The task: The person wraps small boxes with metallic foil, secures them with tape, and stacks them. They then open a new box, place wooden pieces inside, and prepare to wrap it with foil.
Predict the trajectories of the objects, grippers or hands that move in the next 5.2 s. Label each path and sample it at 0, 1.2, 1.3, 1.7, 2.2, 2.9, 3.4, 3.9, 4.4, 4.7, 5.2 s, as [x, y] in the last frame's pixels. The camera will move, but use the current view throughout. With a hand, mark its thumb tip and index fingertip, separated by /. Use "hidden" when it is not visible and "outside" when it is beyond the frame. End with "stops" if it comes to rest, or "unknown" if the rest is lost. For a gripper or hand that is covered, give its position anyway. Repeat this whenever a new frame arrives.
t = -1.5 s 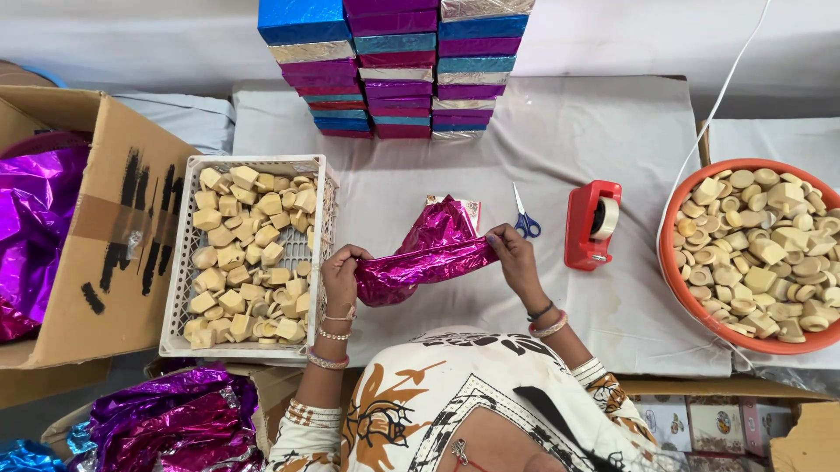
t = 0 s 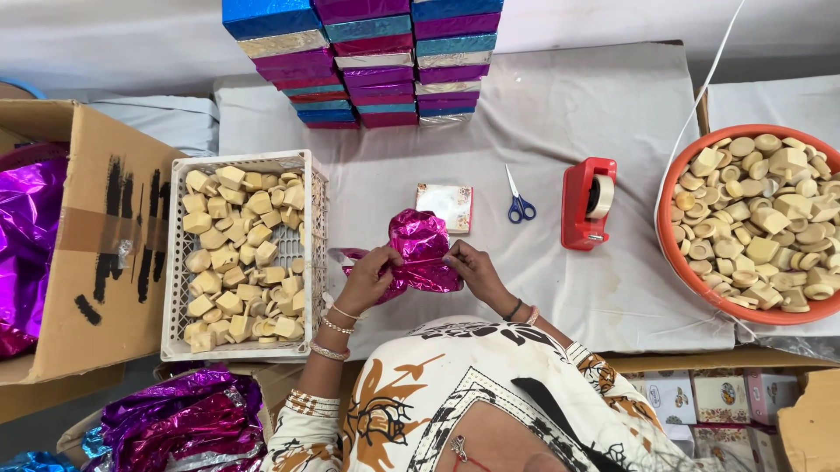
magenta and silver foil sheet: [415, 252] [427, 232] [423, 231] [410, 238] [404, 234] [406, 225] [408, 223] [418, 221] [427, 221] [430, 223] [426, 217]
blue-handled scissors: [517, 199] [517, 199] [517, 199] [517, 199] [508, 207] [477, 267] [471, 268] [459, 265] stops
left hand: [393, 271]/[396, 260] [434, 260]/[427, 243] [428, 254]/[423, 248] [407, 257]/[409, 248] [397, 254]/[401, 244] [397, 253]/[405, 242] [397, 255]/[408, 244] [409, 255]/[414, 248] [416, 257]/[420, 250] [415, 258]/[411, 244] [412, 259]/[411, 239]
right hand: [447, 257]/[447, 262] [450, 246]/[452, 248] [459, 235]/[460, 238] [515, 209]/[522, 200] [520, 217]/[518, 199] [506, 286]/[480, 276] [505, 286]/[478, 276] [494, 283]/[469, 272] [485, 279]/[463, 270] stops

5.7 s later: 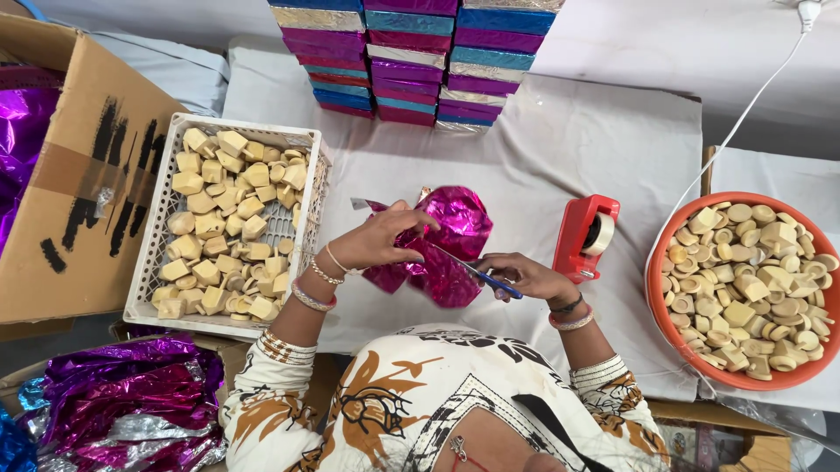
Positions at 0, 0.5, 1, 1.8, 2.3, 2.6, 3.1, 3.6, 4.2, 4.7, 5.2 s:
magenta and silver foil sheet: [446, 239] [446, 235] [447, 234] [423, 241] [444, 228] [440, 224] [444, 230] [433, 236] [426, 244] [421, 260] [415, 259]
left hand: [422, 264]/[436, 228] [426, 252]/[441, 225] [435, 256]/[452, 223] [422, 249]/[437, 208] [429, 255]/[445, 208] [424, 253]/[441, 206] [429, 252]/[439, 201] [428, 254]/[442, 205] [430, 251]/[442, 205] [429, 258]/[438, 203] [430, 250]/[436, 196]
right hand: [495, 292]/[473, 276] [486, 298]/[464, 284] [483, 300]/[464, 279] [486, 305]/[467, 284] [482, 303]/[466, 283] [486, 307]/[464, 287] stops

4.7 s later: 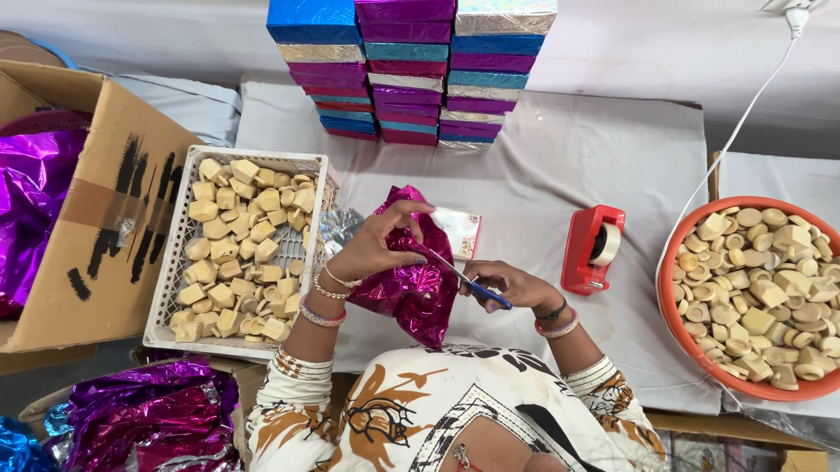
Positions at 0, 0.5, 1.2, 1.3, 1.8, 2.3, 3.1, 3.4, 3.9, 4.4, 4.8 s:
magenta and silver foil sheet: [417, 269] [412, 268] [415, 279] [401, 278] [399, 267] [385, 237] [378, 255] [384, 250] [418, 248] [416, 244] [394, 252]
silver-backed foil offcut: hidden hidden hidden hidden hidden hidden hidden [362, 305] [326, 251] [290, 260] [294, 271]
blue-handled scissors: [469, 282] [469, 282] [467, 279] [469, 278] [505, 240] [526, 250] [530, 262] stops
left hand: [425, 266]/[431, 213] [427, 258]/[430, 206] [441, 268]/[459, 212] [444, 272]/[459, 212] [436, 260]/[442, 205] [435, 266]/[440, 260] [431, 295]/[438, 288] [419, 288]/[412, 285] [301, 268]/[305, 256] [274, 289]/[254, 273] [287, 297]/[276, 284]
right hand: [486, 314]/[465, 291] [487, 315]/[465, 293] [483, 315]/[462, 290] [481, 316]/[463, 290] [495, 267]/[499, 236] [503, 265]/[505, 255] [436, 268]/[432, 261] [439, 268]/[441, 261] [467, 261]/[463, 253] [468, 271]/[472, 266] [412, 292]/[409, 256]

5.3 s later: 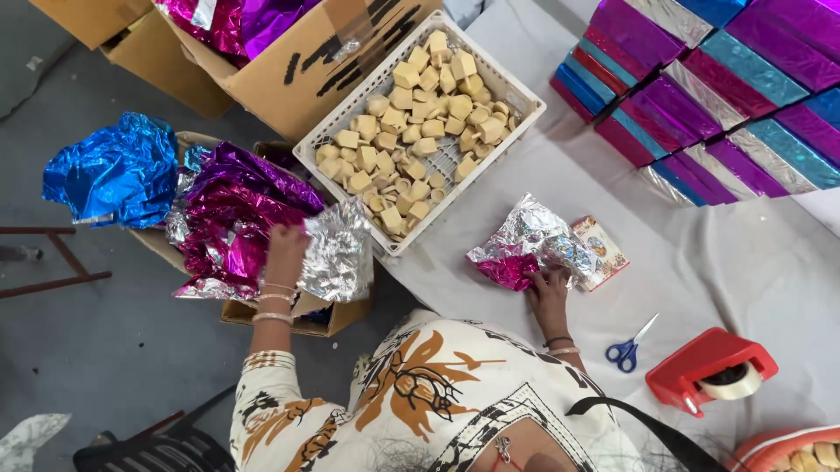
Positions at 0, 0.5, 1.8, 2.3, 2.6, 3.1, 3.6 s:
magenta and silver foil sheet: [528, 246] [535, 262] [549, 273] [562, 273] [546, 272] [557, 283] [550, 291]
silver-backed foil offcut: [335, 252] [318, 240] hidden hidden hidden hidden hidden
left hand: [301, 244]/[305, 234] [325, 227]/[317, 224] [334, 216]/[329, 220] [546, 307]/[568, 275] [525, 316]/[533, 319] [501, 305]/[512, 311] [535, 260]/[536, 256]
right hand: [526, 289]/[525, 271] [534, 302]/[534, 286] [568, 317]/[579, 315] [579, 326]/[578, 315] [599, 310]/[613, 302] [625, 282]/[637, 282] [596, 318]/[606, 318]

